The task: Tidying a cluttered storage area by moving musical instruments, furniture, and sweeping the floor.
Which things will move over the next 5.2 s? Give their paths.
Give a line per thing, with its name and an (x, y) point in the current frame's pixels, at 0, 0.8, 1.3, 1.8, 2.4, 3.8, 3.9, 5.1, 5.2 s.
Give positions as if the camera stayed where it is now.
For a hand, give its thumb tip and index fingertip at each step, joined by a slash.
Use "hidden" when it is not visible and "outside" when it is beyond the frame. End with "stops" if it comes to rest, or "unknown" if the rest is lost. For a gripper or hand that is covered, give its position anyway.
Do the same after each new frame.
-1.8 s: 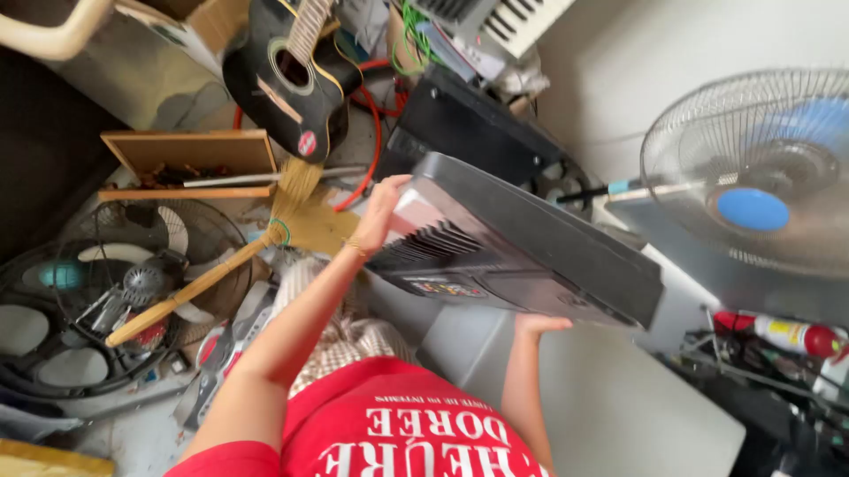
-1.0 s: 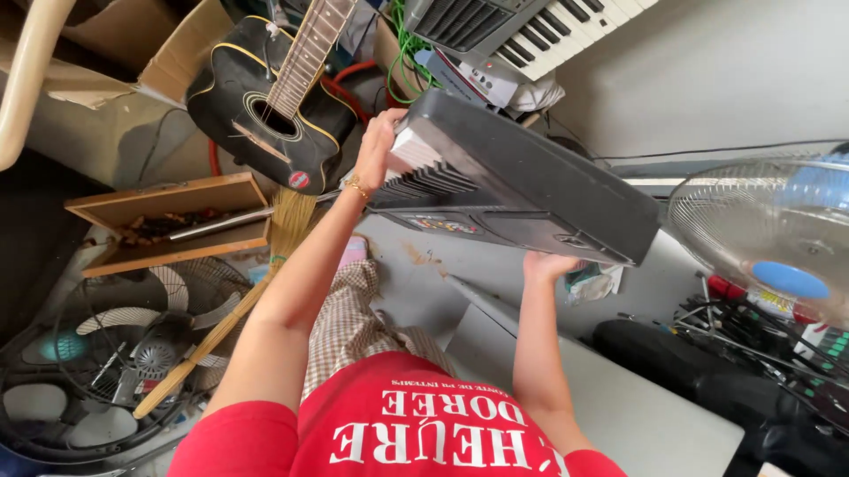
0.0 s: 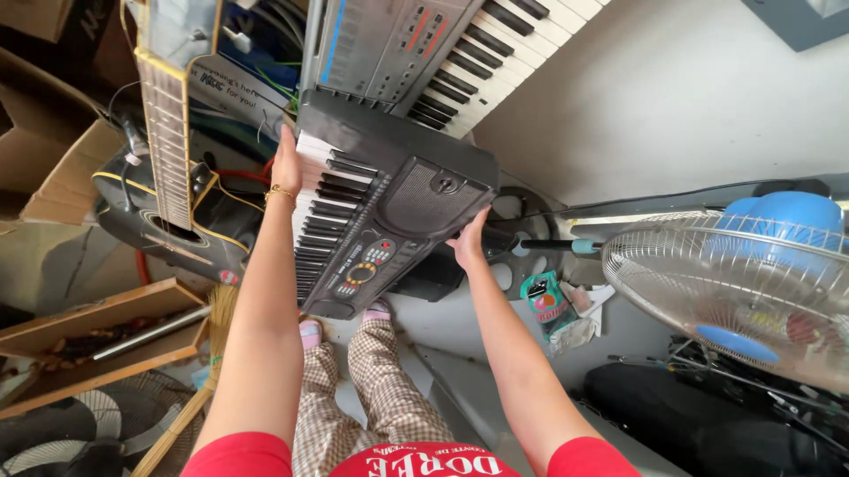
black electronic keyboard: (378, 205) (384, 213) (341, 253) (349, 261) (324, 225) (276, 261) stops
left hand: (294, 131)/(295, 131) (322, 153)/(311, 136) (223, 202)/(250, 191) (228, 204)/(245, 196) (215, 166)/(222, 162) outside outside outside outside
right hand: (489, 206)/(473, 201) (471, 207)/(484, 193) (429, 263)/(440, 244) (436, 259)/(449, 242) (389, 181)/(405, 168) outside outside outside outside

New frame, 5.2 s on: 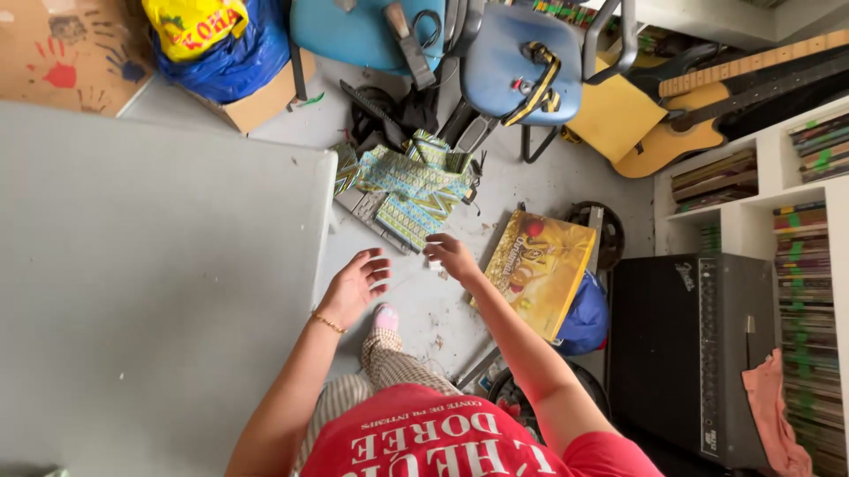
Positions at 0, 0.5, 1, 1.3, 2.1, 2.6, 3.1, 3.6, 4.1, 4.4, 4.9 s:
black and silver sustain pedal with cable: (410, 48) (410, 48) (410, 48) (410, 48) (469, 288) (553, 336) (566, 309) stops
left hand: (364, 254)/(379, 254) (394, 161)/(404, 165) (380, 114)/(381, 116) (377, 119)/(381, 125) (457, 186)/(459, 190) (536, 288)/(534, 292) (532, 279)/(531, 281) (510, 238)/(510, 242) (371, 89)/(373, 93) (304, 96)/(306, 97) (328, 84)/(333, 88)
right hand: (428, 249)/(422, 239) (446, 224)/(441, 223) (415, 130)/(431, 112) (404, 87)/(431, 62) (464, 279)/(461, 296) (573, 330)/(555, 340) (530, 299)/(529, 306) (478, 277)/(472, 275) (437, 32)/(441, 27) outside outside

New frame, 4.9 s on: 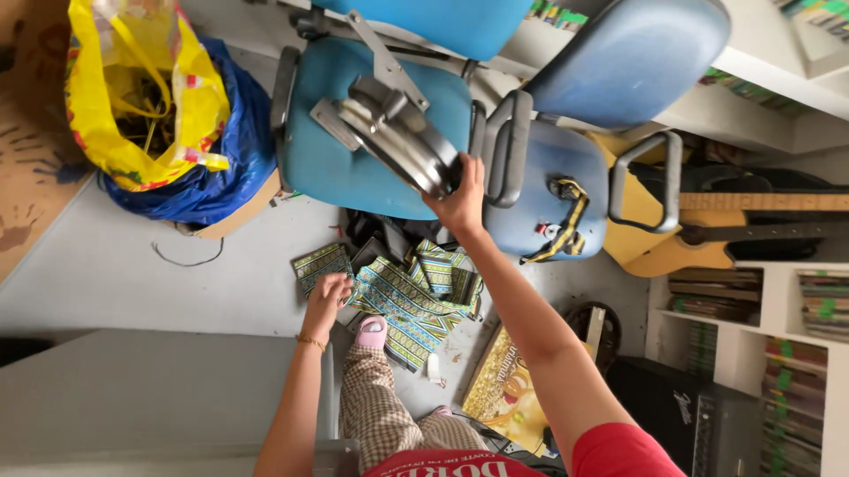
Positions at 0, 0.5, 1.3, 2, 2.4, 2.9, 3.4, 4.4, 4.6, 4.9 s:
chrome-rimmed drum pad with bracket: (401, 135) (446, 309) outside outside outside outside outside outside outside outside
left hand: (341, 282)/(346, 279) (352, 313)/(394, 318) outside outside outside outside outside outside outside outside
right hand: (427, 189)/(458, 154) (502, 347)/(507, 281) outside outside outside outside outside outside outside outside

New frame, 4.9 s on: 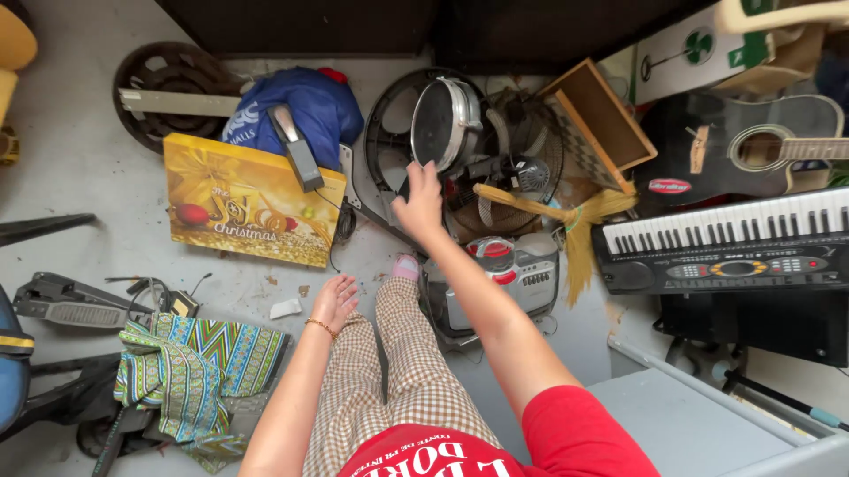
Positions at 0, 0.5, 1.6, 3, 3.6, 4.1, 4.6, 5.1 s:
left hand: (339, 278)/(345, 275) (294, 291)/(325, 280) outside outside outside outside outside outside
right hand: (397, 200)/(415, 162) (299, 333)/(303, 302) (228, 473)/(201, 456) outside outside outside outside outside

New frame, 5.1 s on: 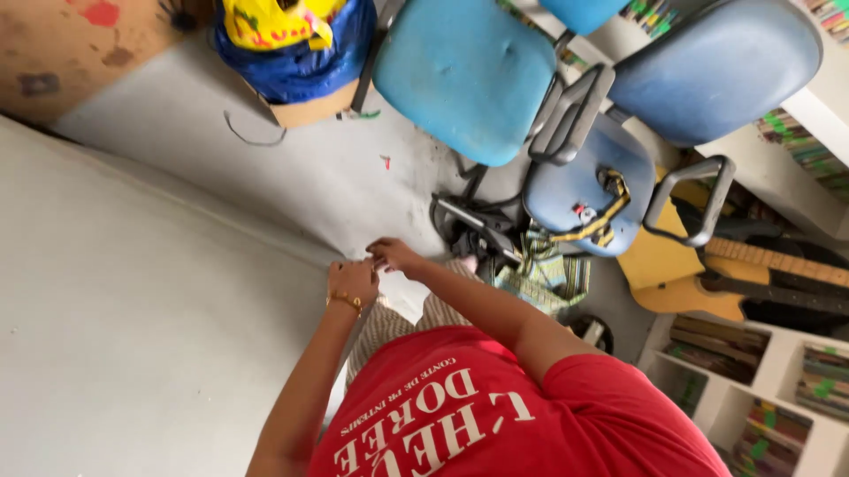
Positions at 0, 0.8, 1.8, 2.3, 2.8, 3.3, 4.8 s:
gray-blue office chair with armrests: (593, 183) (593, 183) (593, 171) (603, 172) (608, 170) stops
left hand: (374, 275)/(368, 269) (407, 167)/(405, 177) (543, 103)/(565, 99) (592, 138)/(595, 134) (593, 127)/(596, 123) (585, 106)/(589, 108) (657, 220)/(642, 198)
right hand: (374, 251)/(367, 251) (531, 180)/(527, 181) (560, 157)/(559, 166) (581, 179)/(577, 181) (580, 167)/(578, 170) (529, 210)/(526, 218) (668, 343)/(659, 341)

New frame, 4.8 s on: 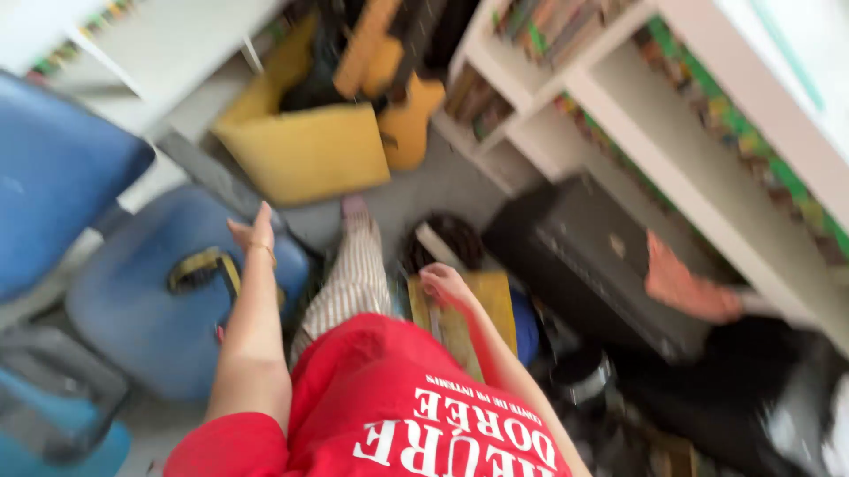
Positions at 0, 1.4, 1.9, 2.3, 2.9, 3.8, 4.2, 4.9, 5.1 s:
gray-blue office chair with armrests: (179, 289) (261, 210) (264, 193) (243, 209) stops
left hand: (271, 208)/(234, 220) (369, 145)/(332, 153) (369, 163)/(348, 182) (468, 276)/(469, 286) (436, 348)/(429, 356) outside outside outside outside
right hand: (423, 270)/(421, 272) (328, 96)/(308, 116) (319, 72)/(312, 88) (342, 186)/(319, 195) (353, 361)/(352, 355) outside outside (131, 417)/(137, 404) (97, 399)/(101, 380)

